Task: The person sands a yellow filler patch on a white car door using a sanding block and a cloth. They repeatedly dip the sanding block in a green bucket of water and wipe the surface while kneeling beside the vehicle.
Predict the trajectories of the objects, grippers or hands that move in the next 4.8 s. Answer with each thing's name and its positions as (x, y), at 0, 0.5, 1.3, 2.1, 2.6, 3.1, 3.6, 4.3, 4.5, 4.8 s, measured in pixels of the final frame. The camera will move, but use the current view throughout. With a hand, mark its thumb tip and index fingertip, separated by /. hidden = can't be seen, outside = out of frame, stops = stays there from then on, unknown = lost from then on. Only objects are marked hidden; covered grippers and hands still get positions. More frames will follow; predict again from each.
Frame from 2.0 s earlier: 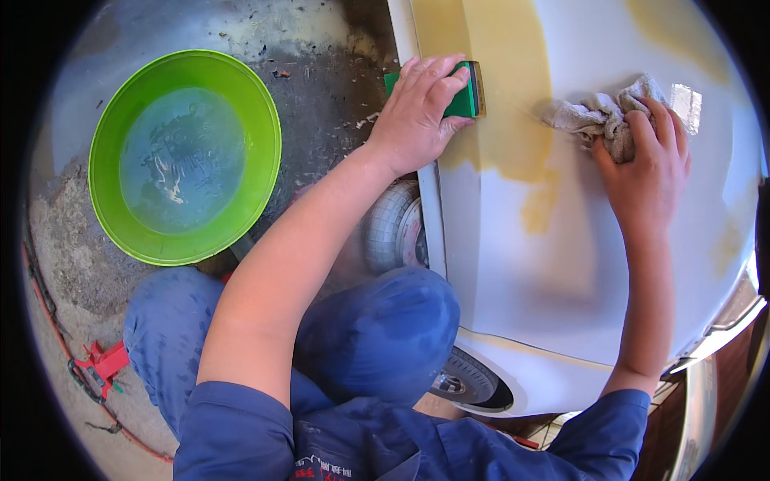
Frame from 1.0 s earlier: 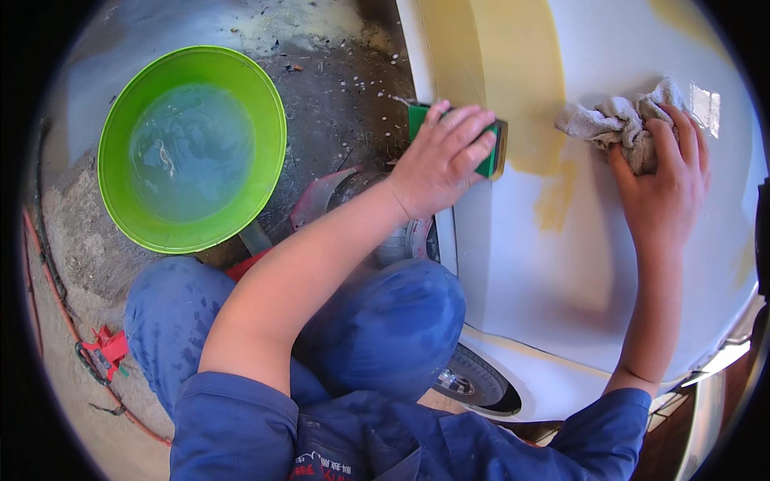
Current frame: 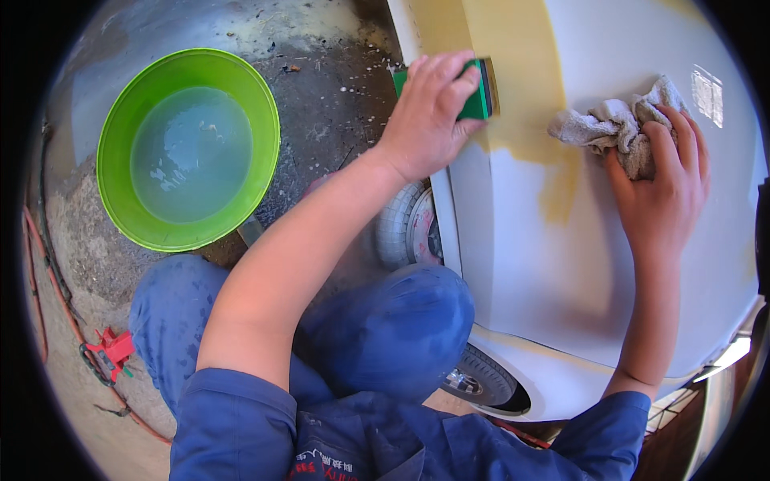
green sanding block: (451, 90) (460, 153) (458, 83) (453, 169) (377, 70) (361, 35) (373, 35) (389, 59) (405, 63) (458, 109)
gray-white cloth: (621, 124) (622, 123) (625, 123) (621, 117) (575, 188) outside outside (587, 119) (578, 109) (591, 180)
black and tan sandpaper sheet: (490, 87) (503, 160) (496, 79) (488, 189) (389, 53) (369, 13) (381, 14) (415, 38) (443, 45) (460, 59)
left hand: (478, 124)/(479, 80) (483, 185)/(498, 151) (485, 114)/(490, 66) (452, 205)/(483, 179) (405, 86)/(361, 46) (400, 48)/(341, 14) (406, 49)/(352, 11) (428, 72)/(391, 27) (450, 81)/(425, 30) (497, 141)/(506, 91)
right hand: (630, 145)/(647, 122) (630, 147)/(648, 123) (629, 146)/(649, 123) (623, 140)/(643, 115) (572, 214)/(570, 194) (584, 3)/outside outside (583, 153)/(586, 127) (575, 136)/(578, 108) (579, 203)/(592, 181)

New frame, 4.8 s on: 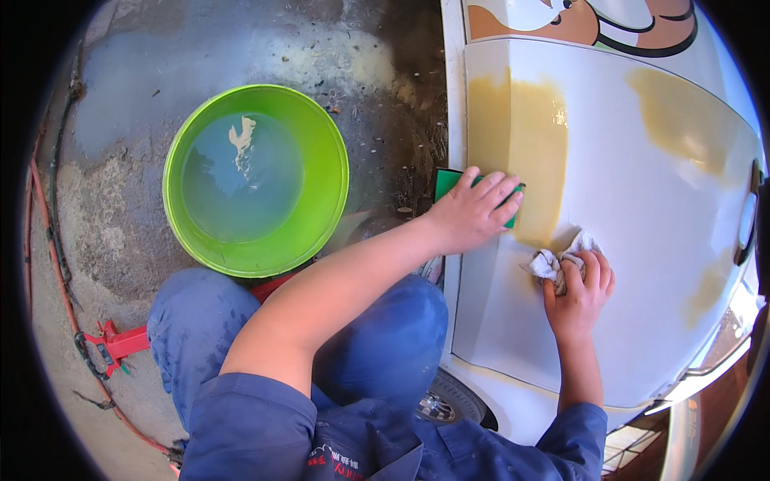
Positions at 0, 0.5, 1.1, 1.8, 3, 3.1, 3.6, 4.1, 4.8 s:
green sanding block: (479, 197) (467, 176) (489, 111) (488, 64) (479, 140) (473, 161) (493, 67) (481, 104) (422, 104)
gray-white cloth: (564, 261) (565, 268) (563, 268) (561, 269) (560, 269) (560, 268) (561, 267) (559, 266) (534, 175)
black and tan sandpaper sheet: (490, 160) (507, 185) (517, 100) (522, 68) (518, 142) (513, 168) (524, 74) (516, 103) (440, 88)
left hand: (501, 225)/(518, 192) (484, 199)/(509, 168) (506, 134)/(503, 91) (512, 104)/(517, 63) (499, 166)/(520, 125) (491, 189)/(519, 154) (514, 108)/(518, 66) (503, 127)/(509, 84) (453, 103)/(416, 86)
right hand: (552, 276)/(564, 262) (553, 281)/(564, 272) (555, 280)/(564, 271) (554, 281)/(563, 272) (551, 280)/(563, 267) (551, 281)/(562, 270) (550, 279)/(560, 269) (550, 277)/(558, 267) (528, 199)/(530, 181)

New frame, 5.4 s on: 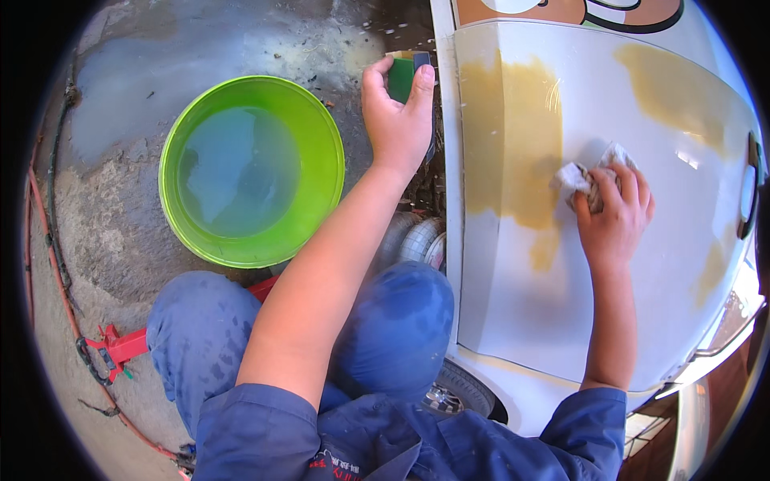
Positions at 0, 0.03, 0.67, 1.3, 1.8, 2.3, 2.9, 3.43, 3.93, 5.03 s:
green sanding block: (403, 79) (407, 87) (403, 153) (404, 149) (445, 125) (476, 124) (480, 207) (477, 138) (483, 192) (481, 172)
gray-white cloth: (594, 176) (593, 194) (577, 232) (575, 233) (570, 226) (548, 284) (543, 286) (539, 292) (542, 280) (546, 278)
black and tan sandpaper sheet: (420, 61) (423, 71) (415, 146) (420, 141) (461, 114) (494, 117) (500, 207) (495, 131) (501, 189) (501, 170)
left hand: (430, 71)/(394, 62) (432, 80)/(396, 70) (419, 151)/(392, 145) (421, 149)/(393, 139) (463, 133)/(437, 110) (480, 154)/(472, 124) (491, 223)/(511, 208) (482, 187)/(493, 161) (490, 203)/(502, 179) (482, 210)/(499, 188)
right hand: (589, 196)/(595, 176) (586, 209)/(593, 189) (566, 248)/(573, 230) (566, 247)/(574, 230) (560, 242)/(568, 223) (536, 300)/(546, 284) (529, 303)/(540, 287) (526, 305)/(536, 289) (528, 297)/(540, 281) (533, 291)/(545, 275)

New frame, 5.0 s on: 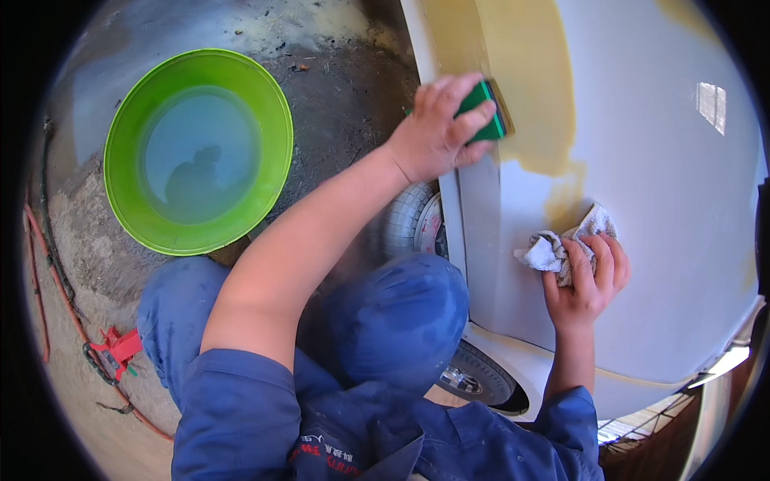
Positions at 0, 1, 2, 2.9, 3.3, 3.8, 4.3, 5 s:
green sanding block: (474, 112) (476, 143) outside hidden hidden hidden hidden hidden
gray-white cloth: (569, 245) (566, 243) (532, 204) (522, 107) (483, 92) hidden hidden (223, 145)
black and tan sandpaper sheet: (500, 107) (506, 143) hidden outside hidden hidden hidden hidden
left hand: (484, 160)/(498, 129) (479, 170)/(494, 147) outside unknown
right hand: (554, 262)/(568, 241) (552, 256)/(566, 240) (525, 228)/(528, 208) (505, 132)/(510, 112) (468, 126)/(462, 107) outside (191, 154)/(208, 131) (231, 160)/(249, 139)

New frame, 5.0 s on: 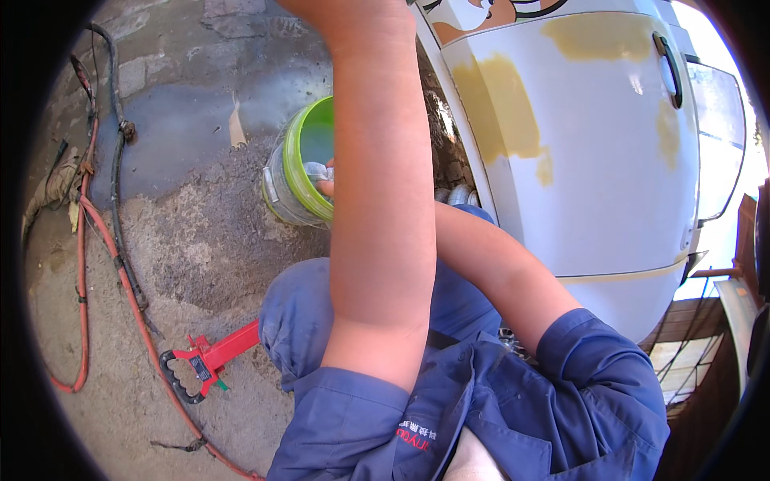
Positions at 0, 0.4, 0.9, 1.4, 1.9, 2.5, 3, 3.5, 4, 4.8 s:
green sanding block: hidden hidden hidden hidden (435, 37) (454, 55) (455, 49) (450, 50) (445, 40) hidden
gray-white cloth: (318, 176) (313, 174) (389, 130) (483, 88) (569, 62) (572, 67) (578, 67) (574, 67) (569, 66) (530, 90)
black and tan sandpaper sheet: outside outside outside (436, 11) (434, 51) (452, 55) (452, 49) (447, 50) (440, 53) (417, 78)
right hand: (329, 184)/(336, 172) (322, 182)/(329, 168) (307, 176)/(311, 158) (295, 166)/(291, 145) (552, 72)/(544, 58) (565, 63)/(561, 58) (567, 64)/(564, 55) (564, 63)/(560, 57) (553, 66)/(555, 59) (516, 88)/(511, 80)

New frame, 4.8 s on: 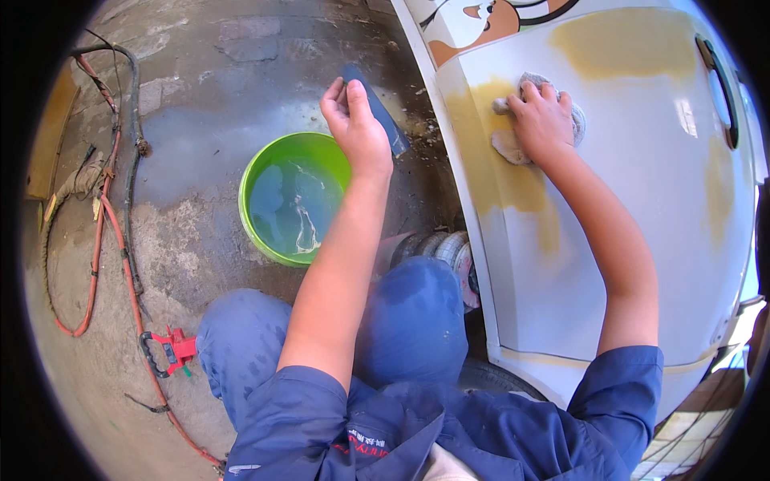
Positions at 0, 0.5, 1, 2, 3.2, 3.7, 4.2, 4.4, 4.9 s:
green sanding block: hidden hidden hidden (397, 167) (347, 200) stops
gray-white cloth: (532, 120) (549, 225) (502, 227) (357, 234) (357, 234) (357, 234) (357, 234) (357, 234) hidden
black and tan sandpaper sheet: (377, 111) (384, 119) (308, 95) (385, 163) (386, 148) (389, 142) (328, 205) (327, 220) (327, 220)
left hand: (353, 85)/(343, 81) (356, 86)/(352, 80) (265, 56)/(271, 52) (372, 147)/(358, 131) (389, 182)/(363, 153) (378, 171)/(368, 159) (286, 168)/(273, 167) (290, 169)/(277, 165) (292, 196)/(289, 192)
right hand: (523, 118)/(518, 108) (538, 222)/(539, 216) (296, 183)/(297, 170) (392, 137)/(357, 128) (413, 134)/(378, 123) (413, 134)/(385, 122) (335, 184)/(329, 179) (338, 179)/(346, 167) (347, 176)/(342, 164)

